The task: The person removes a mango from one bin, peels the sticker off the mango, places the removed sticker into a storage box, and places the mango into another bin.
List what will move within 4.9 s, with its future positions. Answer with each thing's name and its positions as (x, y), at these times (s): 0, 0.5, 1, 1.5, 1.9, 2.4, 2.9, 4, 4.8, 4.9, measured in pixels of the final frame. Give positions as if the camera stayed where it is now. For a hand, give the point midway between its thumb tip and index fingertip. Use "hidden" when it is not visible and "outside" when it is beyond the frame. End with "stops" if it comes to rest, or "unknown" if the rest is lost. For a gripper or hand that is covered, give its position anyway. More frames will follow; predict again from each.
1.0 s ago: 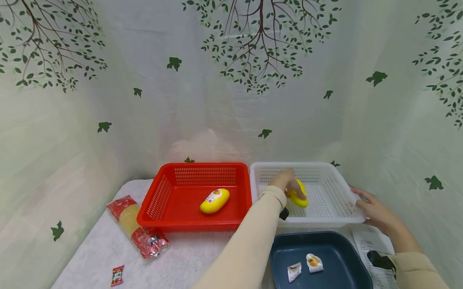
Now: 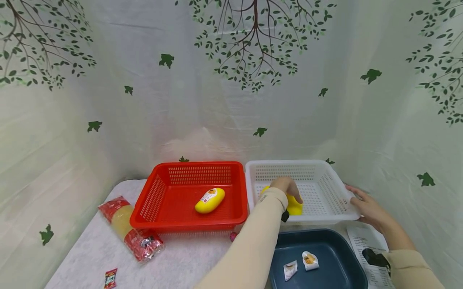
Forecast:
left hand: (290, 197) (293, 189) (287, 187) (272, 195) (260, 201) (248, 210) (233, 220) (183, 227) (144, 202) (142, 201)
right hand: (343, 192) (343, 192) (342, 192) (342, 193) (340, 194) (339, 191) (330, 186) (261, 191) (234, 191) (232, 191)

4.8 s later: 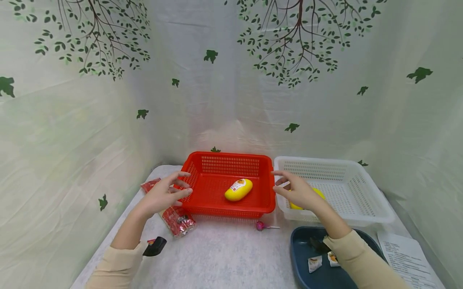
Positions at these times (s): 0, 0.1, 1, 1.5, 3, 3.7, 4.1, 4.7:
left hand: (185, 184) (183, 182) (177, 167) stops
right hand: (266, 182) (263, 182) (241, 177) (237, 176) (231, 180) (229, 181) (228, 178) (229, 173)

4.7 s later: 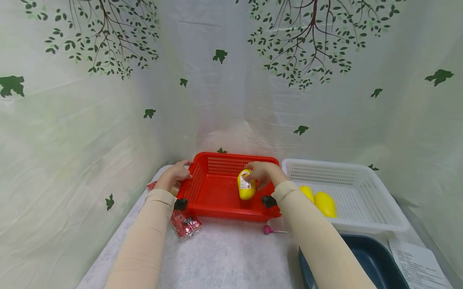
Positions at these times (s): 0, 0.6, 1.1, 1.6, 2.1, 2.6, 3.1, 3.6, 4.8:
yellow mango that starts with a sticker: (247, 185) (251, 184) (251, 190) (254, 207) (254, 240) (253, 260) (251, 264) (249, 267) (247, 266)
white printed fruit sticker: (245, 181) (250, 181) (251, 186) (255, 204) (255, 237) (253, 257) (251, 260) (249, 262) (244, 259)
left hand: (186, 170) (186, 170) (186, 170) (186, 170) (186, 171) (186, 171) (185, 171) (183, 173) (190, 204)
right hand: (237, 175) (241, 175) (242, 180) (244, 196) (244, 227) (243, 246) (241, 249) (239, 252) (247, 246)

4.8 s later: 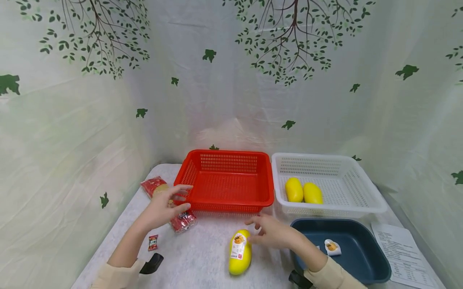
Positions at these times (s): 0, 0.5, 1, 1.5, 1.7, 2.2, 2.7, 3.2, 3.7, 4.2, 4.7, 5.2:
white printed fruit sticker: (238, 246) (238, 246) (238, 247) (240, 247) (242, 248) (247, 247) stops
left hand: (184, 197) (210, 232) (224, 242) (231, 246) (232, 246) (236, 247) (239, 247) stops
right hand: (240, 235) (237, 235) (236, 239) (237, 241) (238, 241) (241, 241) (242, 241) (242, 242) (245, 243) (242, 242) (243, 237) (242, 236)

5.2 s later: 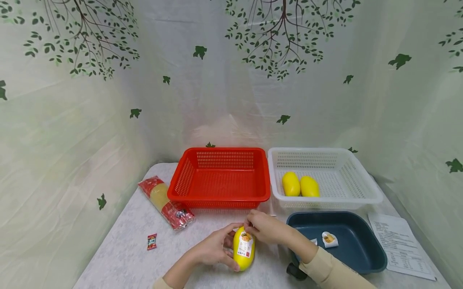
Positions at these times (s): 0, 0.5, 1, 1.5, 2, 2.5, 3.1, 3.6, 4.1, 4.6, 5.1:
right hand: (239, 232) (239, 232) (239, 235) (239, 234) (240, 236) (241, 236) (243, 238) (243, 239) (243, 239) (247, 241) (250, 242)

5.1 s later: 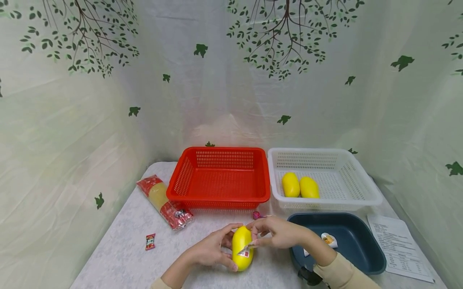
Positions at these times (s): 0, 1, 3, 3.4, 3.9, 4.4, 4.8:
white printed fruit sticker: (245, 250) (257, 242) hidden (353, 252) (354, 253) (352, 250) (352, 250)
right hand: (249, 244) (256, 235) unknown

